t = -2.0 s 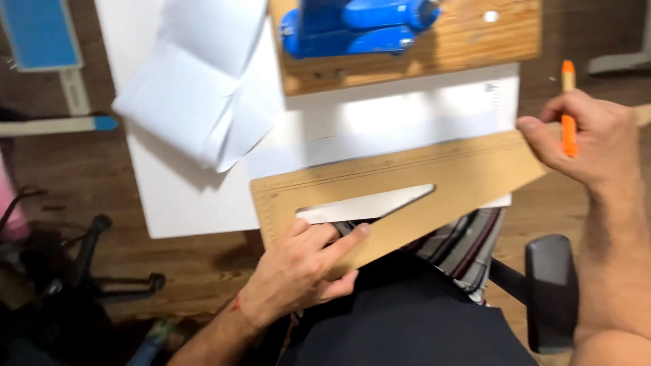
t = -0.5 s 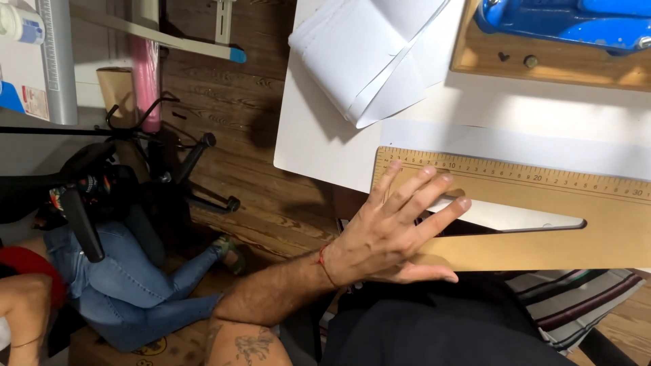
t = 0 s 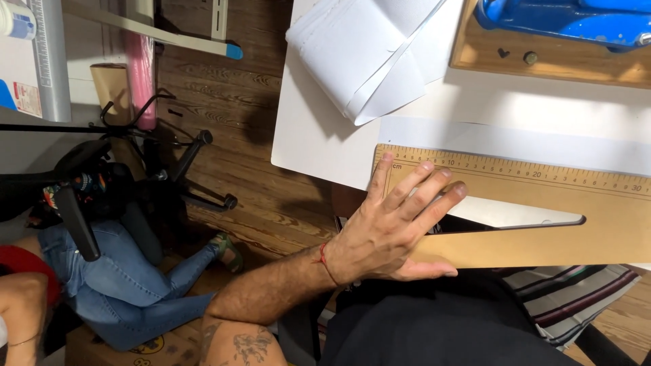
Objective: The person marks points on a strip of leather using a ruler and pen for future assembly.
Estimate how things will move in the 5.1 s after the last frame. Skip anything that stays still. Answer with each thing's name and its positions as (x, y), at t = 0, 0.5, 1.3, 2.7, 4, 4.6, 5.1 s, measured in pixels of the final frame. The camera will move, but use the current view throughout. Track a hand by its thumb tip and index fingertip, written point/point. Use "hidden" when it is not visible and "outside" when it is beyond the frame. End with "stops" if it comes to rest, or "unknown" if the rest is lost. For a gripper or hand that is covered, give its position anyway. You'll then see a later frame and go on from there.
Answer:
tan triangular set-square ruler: (529, 193) (518, 193) (505, 179) (521, 187) (523, 196) stops
orange and tan pen: hidden (631, 160) (451, 113) (514, 88) (483, 132) (479, 133) (474, 134)
left hand: (457, 275)/(461, 189) (451, 280)/(455, 186) (449, 261)/(453, 174) (452, 267)/(454, 178) (453, 276)/(459, 190) (452, 278)/(457, 192) (450, 280)/(454, 193)

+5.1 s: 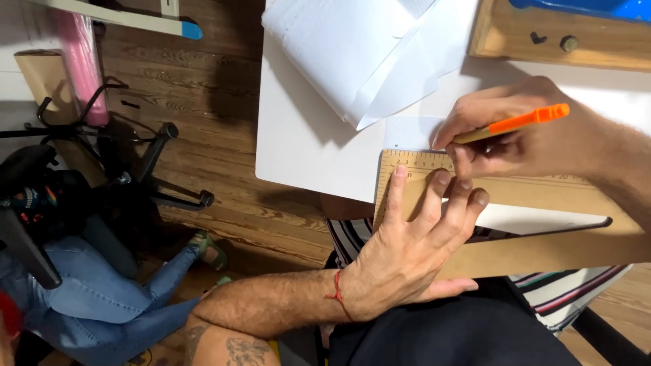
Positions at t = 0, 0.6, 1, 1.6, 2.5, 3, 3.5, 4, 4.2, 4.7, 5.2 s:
tan triangular set-square ruler: (551, 196) (551, 207) (544, 202) (546, 208) (544, 206) (542, 197) stops
orange and tan pen: (500, 128) (567, 82) (592, 135) (544, 146) (541, 144) (515, 118) (464, 108) (455, 112) (455, 112) (465, 103) (458, 111)
left hand: (474, 285)/(480, 196) (473, 288)/(478, 198) (473, 285)/(475, 199) (473, 288)/(477, 202) (470, 285)/(473, 201) (469, 281)/(472, 194) (471, 281)/(472, 191) stops
right hand: (461, 174)/(449, 152) (499, 134)/(491, 124) (523, 154)/(517, 141) (498, 165)/(483, 160) (486, 164)/(486, 154) (474, 152)/(468, 134) (437, 143)/(431, 129) (434, 146)/(426, 129) (434, 147)/(424, 128) (438, 139)/(435, 129) (437, 141)/(428, 129)

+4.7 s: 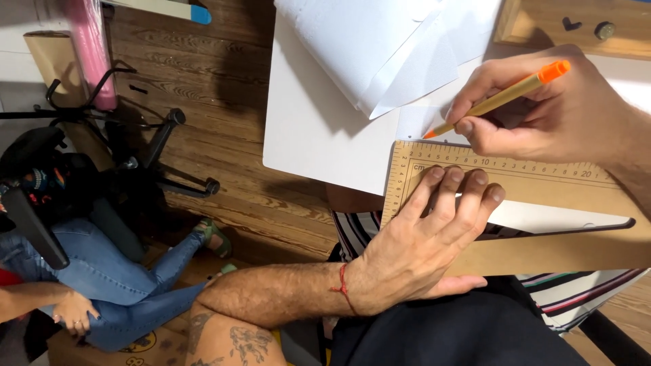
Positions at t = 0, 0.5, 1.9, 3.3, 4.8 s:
orange and tan pen: (496, 101) (489, 108) (499, 106) (528, 107) (527, 107)
right hand: (466, 135)/(463, 125) (464, 137)/(456, 125) (468, 143)/(464, 130) (499, 145)/(492, 133) (495, 141)/(486, 134)

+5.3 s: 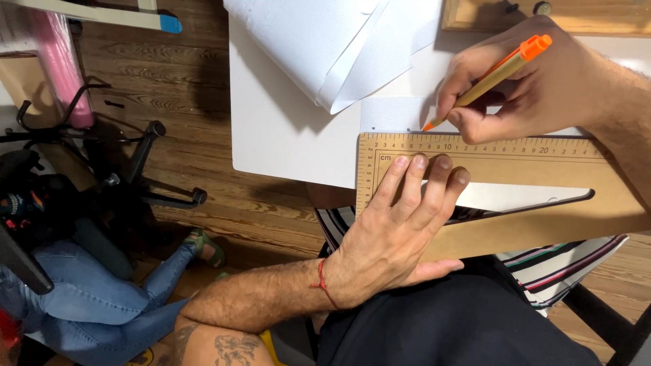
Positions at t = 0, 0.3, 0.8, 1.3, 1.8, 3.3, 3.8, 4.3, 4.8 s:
tan triangular set-square ruler: (539, 172) (537, 171) (535, 175) (531, 177) (536, 183) (519, 186) stops
orange and tan pen: (487, 83) (488, 82) (498, 84) (491, 90) (494, 96) (524, 129) (529, 135) (526, 140) (538, 129)
left hand: (463, 261)/(459, 173) (463, 261)/(459, 174) (461, 264)/(457, 176) (458, 265)/(454, 178) (459, 268)/(457, 181) (466, 285)/(440, 176) (458, 247)/(439, 182) (455, 241)/(440, 184) (452, 254)/(440, 181)
right hand: (459, 122)/(451, 115) (465, 120)/(455, 114) (474, 121)/(464, 117) (469, 125)/(460, 123) (476, 128)/(464, 128) (484, 154)/(472, 137) (484, 158)/(483, 141) (483, 162)/(480, 145) (489, 155)/(485, 137)

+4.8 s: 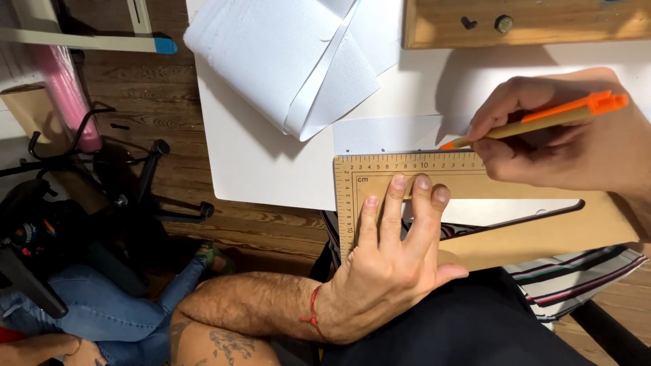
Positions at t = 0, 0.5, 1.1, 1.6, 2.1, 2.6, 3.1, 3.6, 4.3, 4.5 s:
tan triangular set-square ruler: (520, 188) (514, 186) (510, 183) (509, 181) (509, 184) (503, 184) (506, 185) (507, 189) (510, 193) (510, 194)
orange and tan pen: (532, 123) (530, 122) (537, 112) (532, 114) (529, 118) (570, 137) (552, 135) (573, 130) (583, 135) (582, 136)
left hand: (462, 260)/(438, 189) (462, 263)/(434, 189) (457, 264)/(431, 189) (457, 267)/(431, 189) (461, 271)/(431, 189) (462, 274)/(430, 189) (464, 278)/(431, 192) (465, 282)/(430, 194) stops
right hand: (485, 154)/(478, 138) (491, 153)/(481, 139) (499, 149)/(490, 136) (497, 150)/(486, 137) (494, 153)/(484, 142) (513, 157)/(500, 143) (511, 166)/(489, 153) (522, 163)/(502, 151) (533, 166)/(517, 152) (531, 167)/(517, 154)

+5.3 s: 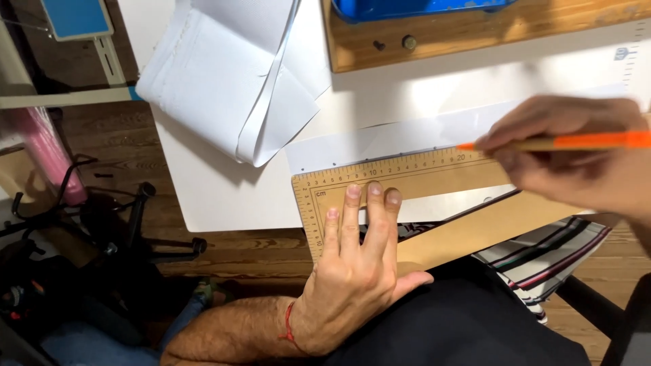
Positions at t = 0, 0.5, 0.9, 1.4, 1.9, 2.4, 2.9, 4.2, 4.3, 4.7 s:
tan triangular set-square ruler: (461, 179) (457, 180) (456, 179) (456, 181) (460, 182) (457, 186) (455, 187) (439, 188) stops
orange and tan pen: (557, 142) (554, 141) (561, 141) (558, 142) (566, 141) (561, 140) (583, 124) (571, 137) (584, 129) (567, 133)
left hand: (433, 274)/(391, 195) (433, 276)/(388, 195) (432, 276)/(387, 196) (432, 277)/(389, 197) (433, 279)/(390, 198) (430, 281)/(388, 200) (427, 280)/(385, 202) (416, 280)/(373, 205) stops
right hand: (505, 157)/(495, 138) (498, 165)/(491, 148) (502, 162)/(500, 146) (503, 158)/(499, 140) (508, 160)/(507, 146) (501, 165)/(501, 146) (528, 146)/(529, 132) (528, 161)/(521, 147) (532, 151)/(529, 140) (523, 160)/(521, 143)

